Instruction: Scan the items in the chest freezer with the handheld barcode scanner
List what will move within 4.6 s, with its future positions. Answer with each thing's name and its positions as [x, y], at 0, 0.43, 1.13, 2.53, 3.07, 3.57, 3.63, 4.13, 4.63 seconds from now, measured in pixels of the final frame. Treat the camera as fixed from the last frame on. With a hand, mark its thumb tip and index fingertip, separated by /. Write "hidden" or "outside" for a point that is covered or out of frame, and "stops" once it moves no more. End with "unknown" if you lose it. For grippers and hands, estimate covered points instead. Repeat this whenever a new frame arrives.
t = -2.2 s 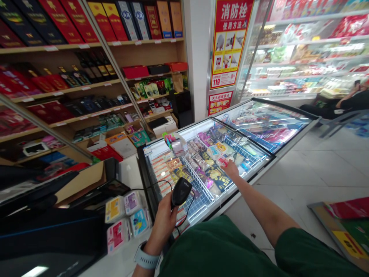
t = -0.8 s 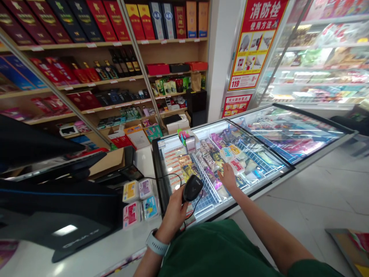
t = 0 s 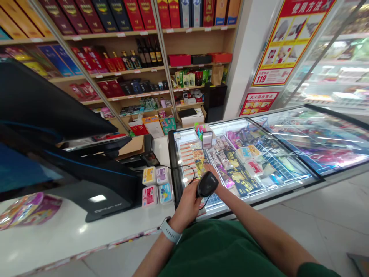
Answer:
black handheld barcode scanner: [207, 185] [200, 185] [188, 184] [205, 185] [206, 184] stops
small plastic box with purple label: [162, 175] [162, 175] [162, 175] [214, 183] [220, 179] [221, 179] [221, 179] [223, 176] [227, 174]
left hand: [200, 197]/[204, 181] [194, 198]/[196, 179] [183, 197]/[187, 184] [200, 197]/[201, 180] [201, 195]/[202, 180] [202, 194]/[202, 180] [201, 194]/[203, 180] stops

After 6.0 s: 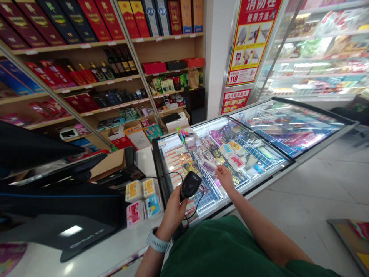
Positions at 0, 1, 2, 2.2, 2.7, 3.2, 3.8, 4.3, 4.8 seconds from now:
small plastic box with purple label: [210, 167] [210, 159] [219, 158] [220, 158] [243, 158] [244, 159] [238, 160] [241, 159] [241, 159]
right hand: [216, 169]/[216, 168] [216, 162]/[217, 160] unknown

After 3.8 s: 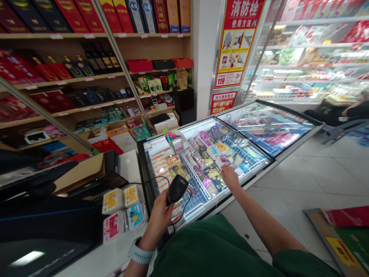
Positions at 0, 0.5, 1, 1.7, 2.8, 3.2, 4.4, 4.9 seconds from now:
black handheld barcode scanner: [177, 189] [176, 188] [175, 188] [176, 189] [167, 196] [157, 201] stops
left hand: [172, 201]/[173, 187] [171, 200]/[172, 186] [170, 200]/[172, 186] [171, 203]/[173, 186] [162, 211]/[162, 193] [154, 216]/[154, 199] stops
right hand: [223, 171]/[220, 169] [216, 171]/[214, 167] [221, 170]/[218, 168] [216, 172]/[214, 168] [154, 196]/[149, 185] [139, 203]/[137, 190] unknown

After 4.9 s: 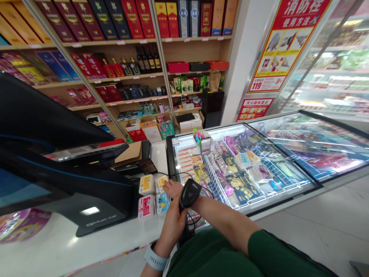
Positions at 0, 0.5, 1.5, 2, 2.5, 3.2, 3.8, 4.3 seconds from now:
black handheld barcode scanner: [189, 194] [194, 192] [205, 192] [206, 191] [204, 190] [205, 192] [206, 191] [208, 189]
small plastic box with yellow label: hidden hidden [222, 180] [225, 182] [226, 184] [227, 187] [229, 179] [229, 167]
left hand: [186, 207]/[186, 192] [190, 206]/[190, 190] [202, 203]/[201, 189] [201, 202]/[201, 188] [200, 202]/[200, 186] [201, 202]/[202, 188] [202, 202]/[202, 188] [203, 200]/[205, 186]

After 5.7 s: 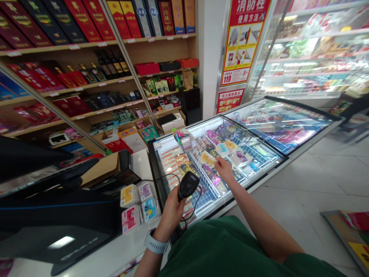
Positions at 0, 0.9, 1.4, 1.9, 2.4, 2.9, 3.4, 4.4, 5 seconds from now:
black handheld barcode scanner: [188, 185] [189, 186] [189, 185] [189, 185] [188, 186] [188, 187] [187, 186] [187, 191] [176, 202]
small plastic box with yellow label: [208, 159] [229, 166] stops
left hand: [185, 196]/[184, 183] [185, 197]/[185, 184] [185, 197]/[185, 183] [185, 198]/[186, 183] [185, 198]/[185, 183] [184, 199]/[184, 183] [184, 201]/[185, 186] [182, 207]/[184, 187] [169, 221]/[172, 197]
right hand: [216, 163]/[215, 160] [233, 166]/[231, 167] [231, 164]/[232, 167] [233, 170]/[234, 167] [226, 176]/[230, 169] stops

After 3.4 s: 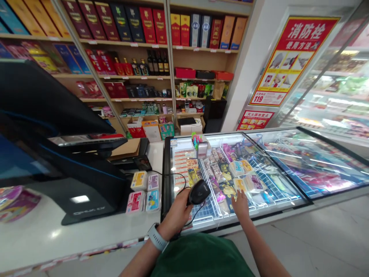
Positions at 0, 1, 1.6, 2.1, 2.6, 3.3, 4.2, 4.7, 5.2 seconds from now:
black handheld barcode scanner: [198, 192] [198, 197] [185, 203] [183, 194] [182, 186] [187, 183] [188, 186] stops
small plastic box with blue label: [153, 200] [153, 200] [153, 200] hidden hidden [197, 200] [208, 194] [214, 191] [213, 177]
left hand: [191, 205]/[197, 191] [190, 211]/[196, 192] [174, 220]/[182, 196] unknown

